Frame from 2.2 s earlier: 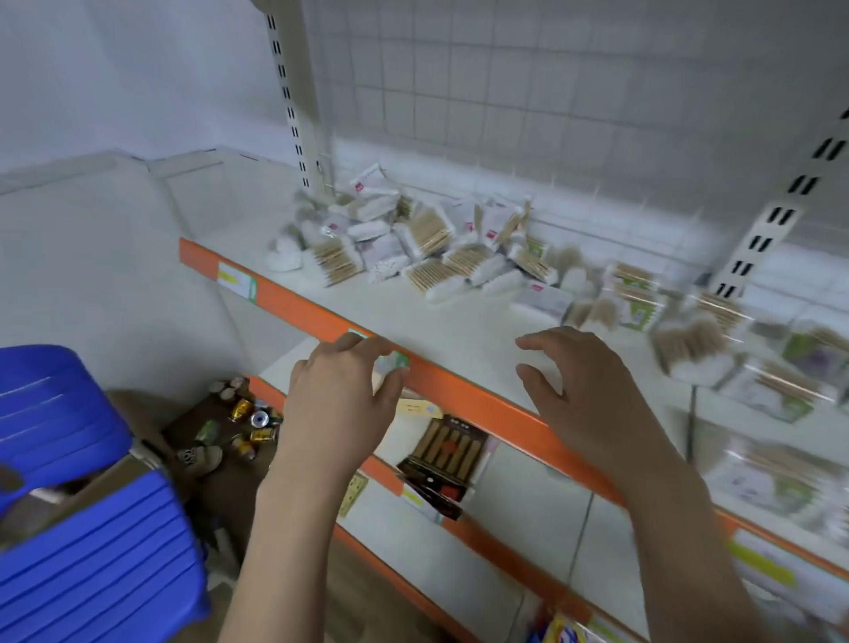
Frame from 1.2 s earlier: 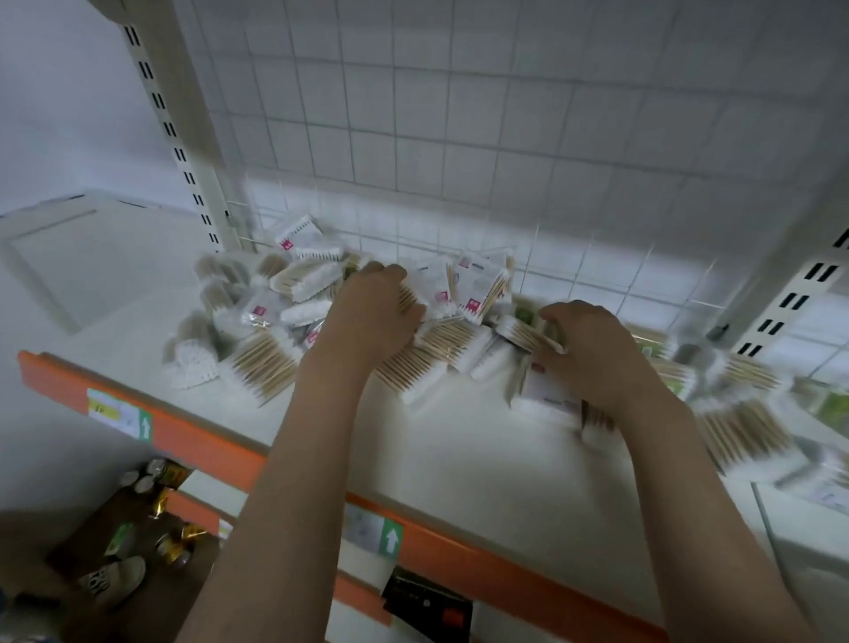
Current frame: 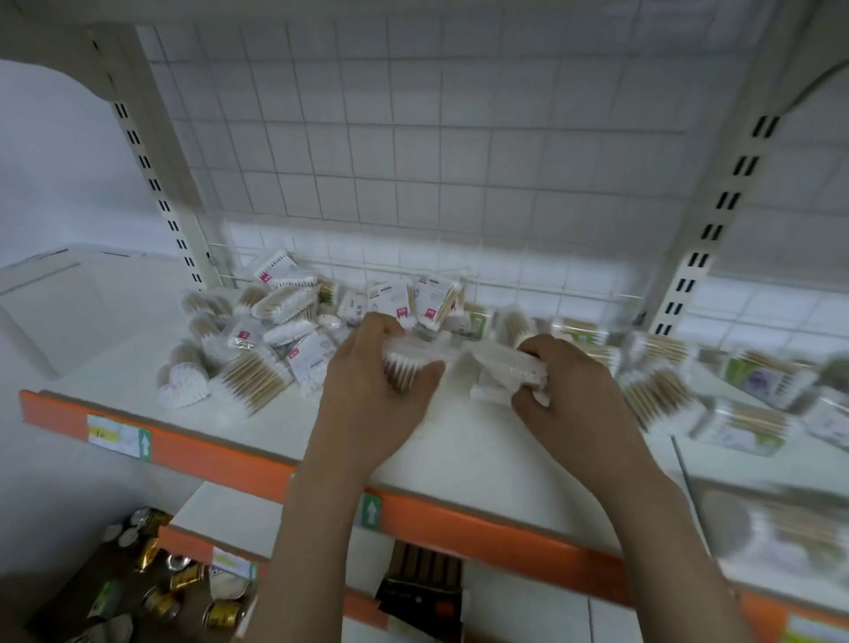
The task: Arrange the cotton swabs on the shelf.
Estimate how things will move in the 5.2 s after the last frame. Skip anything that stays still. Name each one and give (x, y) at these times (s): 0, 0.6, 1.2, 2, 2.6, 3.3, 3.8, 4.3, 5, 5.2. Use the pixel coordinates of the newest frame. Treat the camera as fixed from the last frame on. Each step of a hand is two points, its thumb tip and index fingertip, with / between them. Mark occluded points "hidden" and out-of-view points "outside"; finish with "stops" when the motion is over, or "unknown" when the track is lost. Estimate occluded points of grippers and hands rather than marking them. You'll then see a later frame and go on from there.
flat bag of wooden cotton swabs: (414, 358) (629, 514) outside outside outside outside outside outside outside outside
flat bag of wooden cotton swabs: (507, 363) (820, 553) outside outside outside outside outside hidden hidden hidden
left hand: (440, 362)/(406, 332) (637, 542)/(627, 497) outside outside outside outside outside outside outside outside
right hand: (520, 388)/(511, 358) (832, 607)/(824, 552) outside outside outside outside outside outside outside outside

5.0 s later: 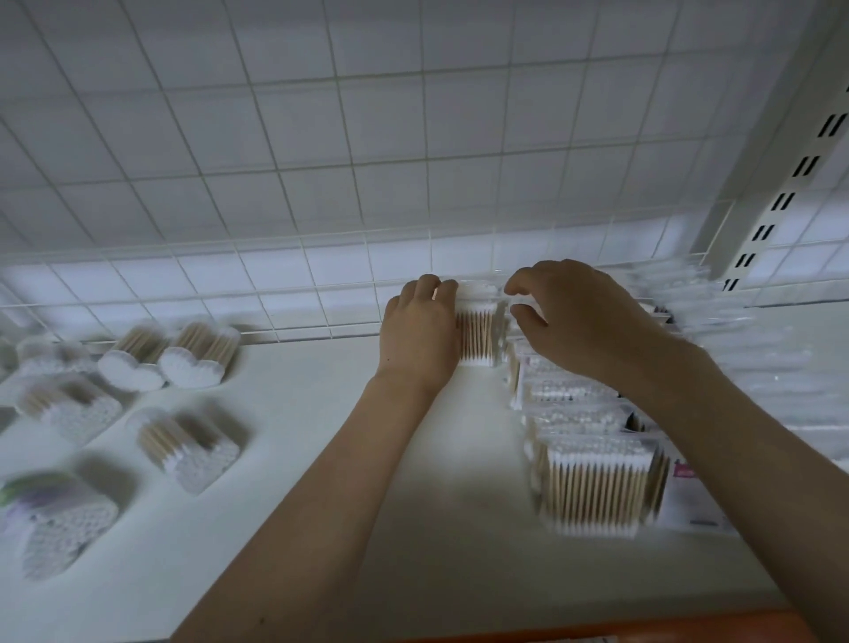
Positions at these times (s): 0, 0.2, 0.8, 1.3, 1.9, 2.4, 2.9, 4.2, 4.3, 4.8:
left hand: (445, 318)/(447, 273) (417, 334)/(419, 288) outside outside outside outside outside outside outside outside
right hand: (520, 293)/(506, 280) (495, 305)/(480, 293) (18, 488)/(39, 447) outside outside outside outside outside outside outside

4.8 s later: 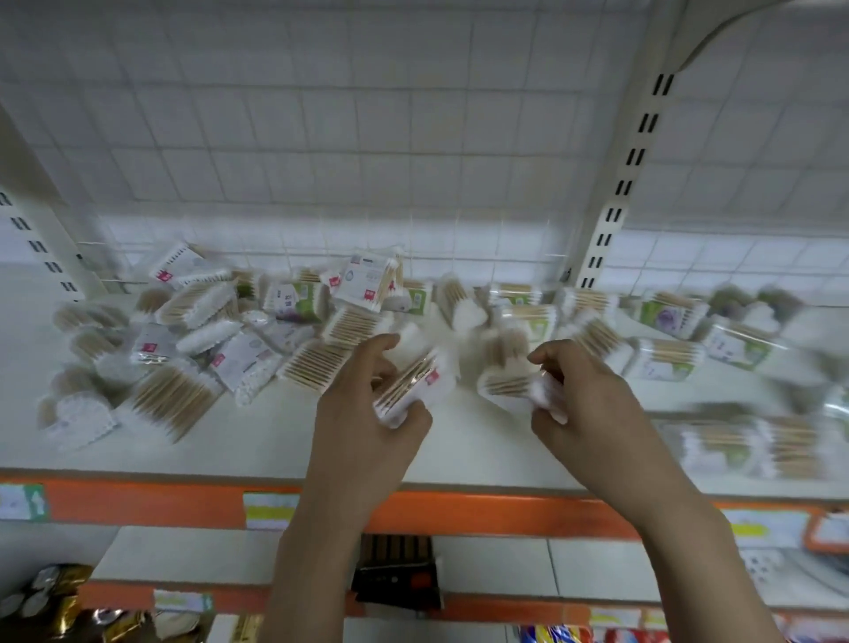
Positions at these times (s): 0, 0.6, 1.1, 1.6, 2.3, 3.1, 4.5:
flat cotton swab bag with red logo: (413, 384) (773, 441) outside outside outside outside outside
flat cotton swab bag with red logo: (520, 388) (803, 427) outside outside outside outside hidden
left hand: (420, 402)/(414, 346) (721, 456)/(774, 409) outside outside outside outside outside
right hand: (541, 411)/(524, 361) outside/(848, 419) outside outside outside outside outside

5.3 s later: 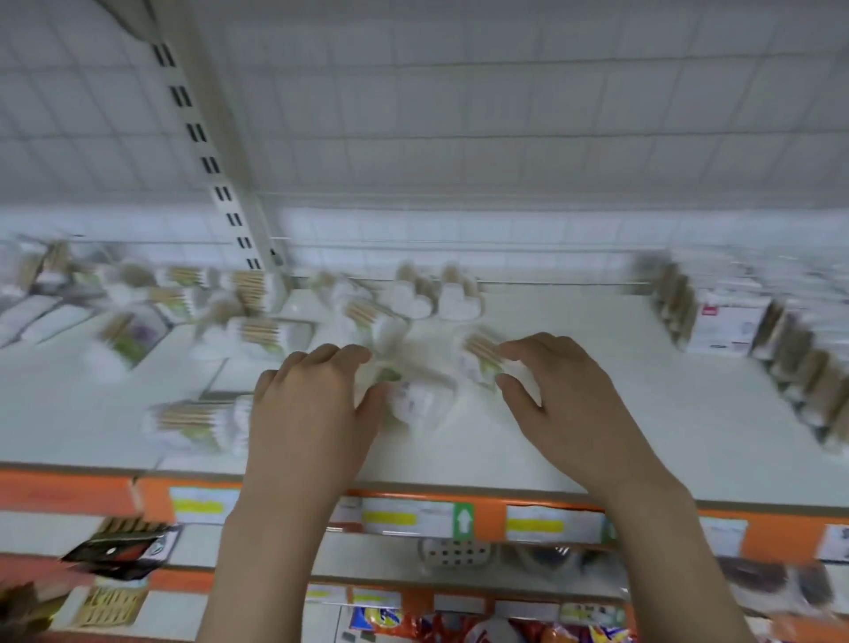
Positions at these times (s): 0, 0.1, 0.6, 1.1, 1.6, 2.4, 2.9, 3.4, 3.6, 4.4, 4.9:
flat white cotton swab bag: hidden hidden hidden outside outside outside hidden hidden hidden outside (1, 359)
flat cotton swab bag with red logo: hidden hidden (17, 267) (17, 267) (17, 267) (17, 267) (11, 266) (35, 272) (2, 276) (17, 305) (176, 389)
left hand: (384, 382)/(366, 355) (330, 388)/(314, 360) (195, 423)/(189, 402) (25, 456)/(24, 428) outside outside outside outside outside outside (61, 381)/outside
right hand: (500, 374)/(490, 346) (458, 382)/(451, 356) (319, 381)/(314, 355) (170, 389)/(170, 365) outside outside outside outside/(23, 235) outside outside (155, 424)/(141, 403)

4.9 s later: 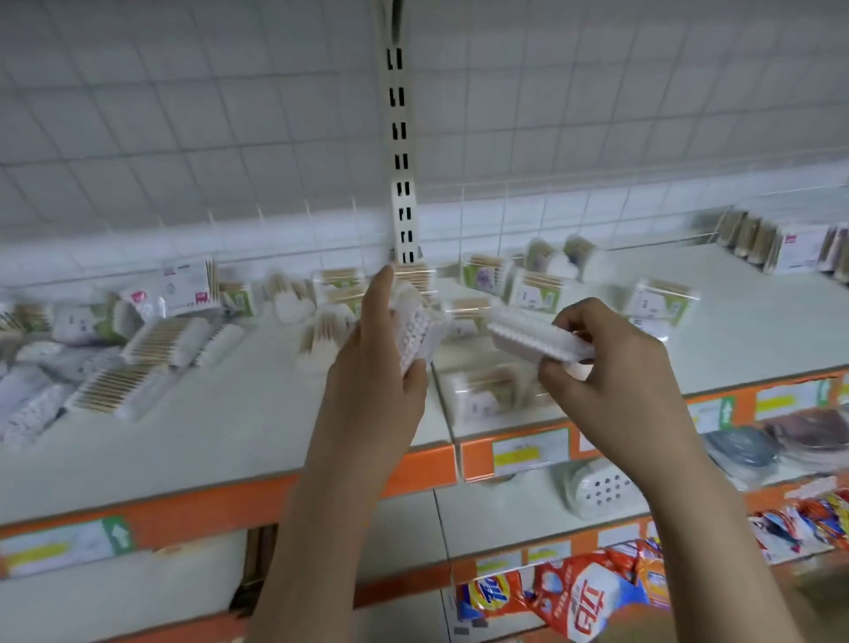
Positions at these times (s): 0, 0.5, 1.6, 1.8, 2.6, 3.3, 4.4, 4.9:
flat white cotton swab bag: (415, 327) (478, 288) (772, 260) (789, 253) (836, 252) outside outside hidden
flat cotton swab bag with red logo: (537, 337) (578, 295) (818, 281) (817, 281) (832, 246) (845, 244) hidden hidden
left hand: (422, 352)/(403, 265) (466, 306)/(470, 250) (732, 282)/(746, 242) (750, 267)/(765, 232) (806, 261)/(807, 236) (836, 272)/(841, 253) (818, 258)/(802, 223) (628, 326)/(606, 310)
right hand: (548, 363)/(551, 342) (589, 315)/(587, 289) (843, 290)/(833, 273) (844, 290)/(835, 270) outside/(839, 218) outside outside/(843, 223) (693, 304)/(674, 285)

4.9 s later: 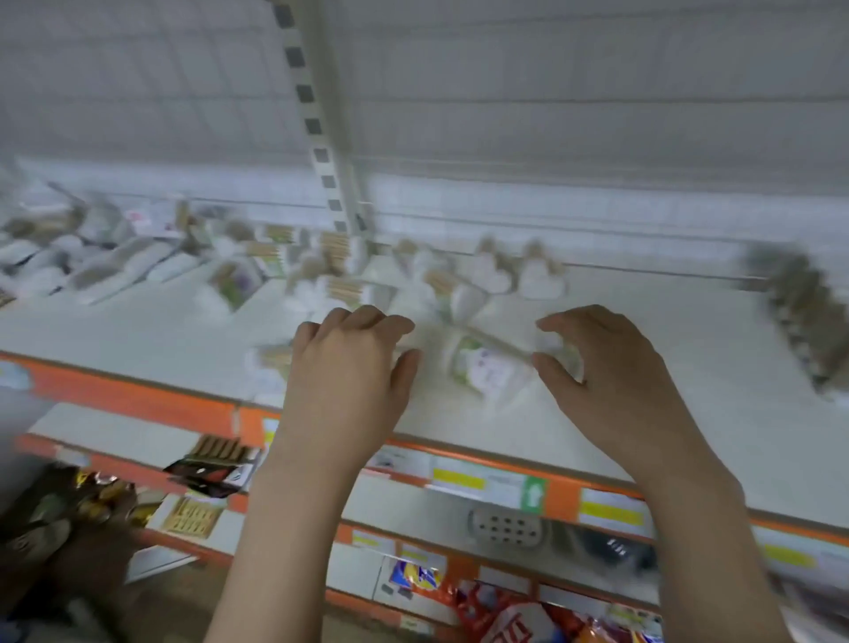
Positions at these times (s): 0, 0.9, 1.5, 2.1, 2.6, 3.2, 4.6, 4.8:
flat bag of wooden cotton swabs: hidden (98, 281) (98, 281) (98, 281) (98, 281) (103, 283) (119, 255) (152, 269)
flat bag of wooden cotton swabs: hidden (143, 256) (143, 256) (143, 256) (143, 256) (141, 249) (141, 253) (182, 279)
left hand: (411, 351)/(407, 326) (151, 330)/(153, 305) outside (10, 304)/(22, 291) (46, 278)/(54, 256) (78, 274)/(92, 246) (95, 261)/(97, 236) (129, 274)/(127, 249)
right hand: (535, 353)/(534, 324) (242, 311)/(248, 287) (22, 316)/(41, 293) (112, 297)/(133, 275) (139, 257)/(166, 242) (128, 255)/(164, 235) (145, 266)/(145, 231) (189, 296)/(186, 251)

